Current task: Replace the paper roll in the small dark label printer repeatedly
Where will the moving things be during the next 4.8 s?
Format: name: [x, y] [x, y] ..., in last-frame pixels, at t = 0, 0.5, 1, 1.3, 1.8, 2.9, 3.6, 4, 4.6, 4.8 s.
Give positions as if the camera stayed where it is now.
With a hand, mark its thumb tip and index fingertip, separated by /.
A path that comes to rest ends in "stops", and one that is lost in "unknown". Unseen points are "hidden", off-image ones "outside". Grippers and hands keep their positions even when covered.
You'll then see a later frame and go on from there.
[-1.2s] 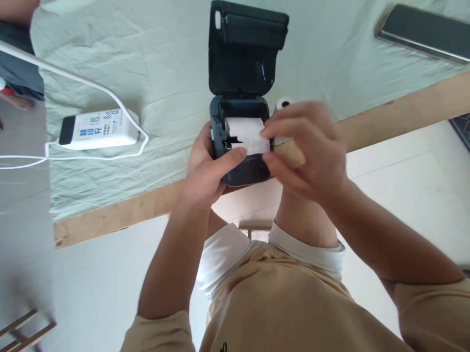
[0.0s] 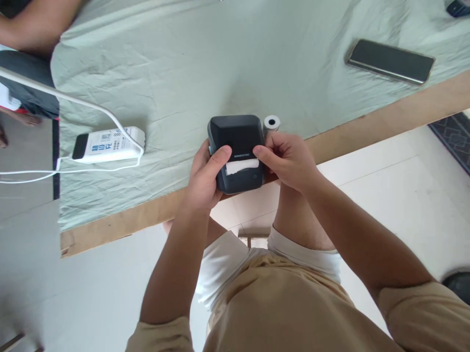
thin white paper roll with wide black core: hidden hidden hidden hidden hidden [240, 151] [236, 148] [265, 128] [305, 101] [304, 98]
left hand: [228, 142]/[231, 136] [225, 145]/[230, 140] [226, 140]/[232, 142] [235, 136]/[236, 142] [233, 142]/[227, 139] [208, 135]/[222, 137] [219, 135]/[225, 143] stops
right hand: [247, 147]/[273, 159] [259, 142]/[273, 164] [244, 140]/[271, 158] [252, 135]/[276, 145] [238, 136]/[230, 130] [255, 115]/[244, 118] [250, 139]/[250, 145] unknown

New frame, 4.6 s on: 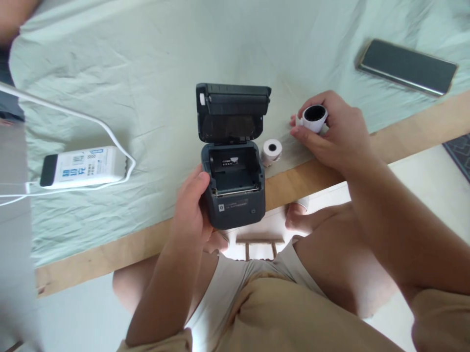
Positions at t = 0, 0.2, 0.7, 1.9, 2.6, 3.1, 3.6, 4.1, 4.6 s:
thin white paper roll with wide black core: [312, 119] [312, 120] [293, 143] [298, 125] [313, 125] [317, 114] [321, 118] stops
thicker white paper roll with small core: [271, 153] [271, 153] [271, 153] [271, 153] [271, 153] [271, 153] [271, 152] [294, 128] [233, 171]
right hand: [286, 130]/[294, 114] [288, 126]/[294, 115] [290, 142]/[283, 127] [291, 137]/[286, 114] [287, 138]/[294, 120] [300, 130]/[316, 84] [270, 163]/[259, 139] [274, 154]/[280, 109] [245, 162]/[241, 171]

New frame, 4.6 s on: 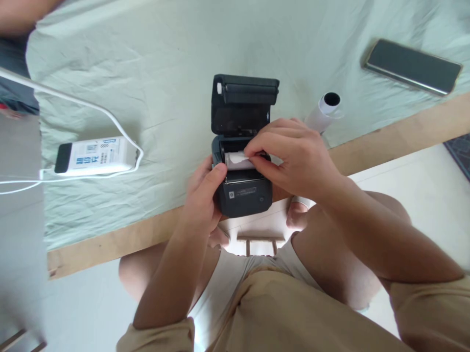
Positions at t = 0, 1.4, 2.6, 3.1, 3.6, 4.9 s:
thicker white paper roll with small core: [241, 160] [244, 167] hidden [242, 164] hidden [280, 132]
left hand: [228, 155]/[234, 162] [249, 182]/[229, 150] [223, 151]/[228, 161] [221, 152]/[232, 160] [226, 157]/[231, 159] [226, 157]/[232, 162]
right hand: [253, 151]/[248, 161] [276, 150]/[282, 93] [260, 171]/[258, 149] [250, 147]/[258, 156] unknown

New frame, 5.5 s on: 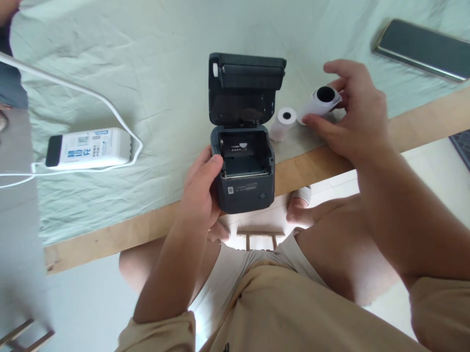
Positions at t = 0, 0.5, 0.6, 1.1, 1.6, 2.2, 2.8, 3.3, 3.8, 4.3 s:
thin white paper roll with wide black core: [319, 104] [310, 117] [310, 118] [313, 113] [312, 113] [337, 81] [245, 144] [240, 151] [245, 154] [243, 157]
right hand: [303, 120]/[314, 77] [297, 129]/[291, 103] [301, 129]/[291, 103] [295, 125]/[297, 101] [314, 126]/[301, 107] [317, 101]/[336, 91] [247, 145]/[252, 150] [246, 144]/[254, 151] [252, 144]/[249, 148] [251, 148]/[250, 161]

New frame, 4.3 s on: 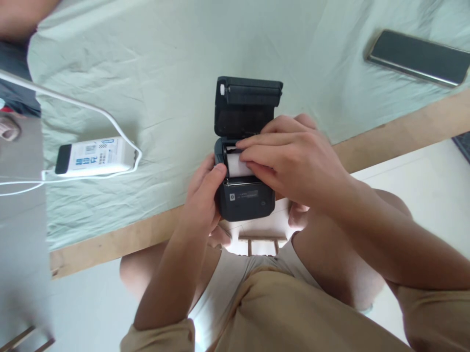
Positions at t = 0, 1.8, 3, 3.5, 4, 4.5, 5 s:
thin white paper roll with wide black core: [241, 163] [365, 82] [312, 165] [245, 161] [240, 168] [245, 169] [248, 188]
left hand: [228, 159]/[234, 164] [229, 158]/[238, 158] [235, 160]/[234, 160] [231, 160]/[235, 161] [241, 179]/[221, 144] [252, 188]/[221, 143] [251, 188]/[224, 146]
right hand: [249, 155]/[249, 167] [335, 93]/[339, 81] [287, 168]/[308, 147] [260, 150]/[255, 164] [244, 190]/[246, 193] [283, 154]/[286, 122] [275, 162]/[289, 156]

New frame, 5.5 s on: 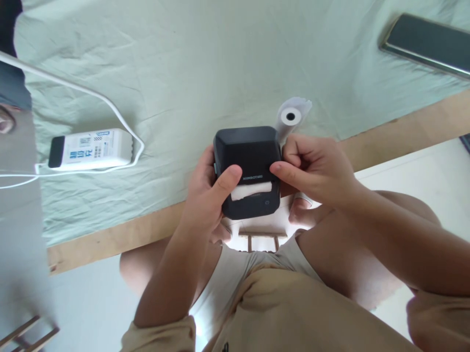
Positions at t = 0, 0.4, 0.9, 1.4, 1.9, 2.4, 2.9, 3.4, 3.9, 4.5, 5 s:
thin white paper roll with wide black core: hidden hidden hidden [250, 163] [250, 161] [417, 33] [327, 94] [330, 96] stops
thicker white paper roll with small core: [287, 121] [287, 121] [287, 121] [287, 121] [287, 121] [287, 121] [287, 121] [282, 126] [284, 124] [312, 115] [249, 144]
left hand: [241, 158]/[235, 150] [240, 154]/[234, 141] [211, 140]/[229, 155] [214, 145]/[227, 156] [218, 144]/[234, 154] [212, 144]/[224, 154] [212, 147]/[226, 158] [211, 144]/[231, 155] [213, 142]/[232, 159] [218, 142]/[233, 160] [228, 152]/[234, 157]
right hand: [264, 167]/[305, 168] [264, 167]/[304, 170] [270, 172]/[302, 169] [292, 130]/[306, 152] [259, 149]/[249, 146] [360, 61]/[321, 40] [316, 114]/[324, 77] [282, 138]/[265, 111] [283, 134]/[272, 101] [301, 132]/[297, 87] [260, 149]/[247, 140]

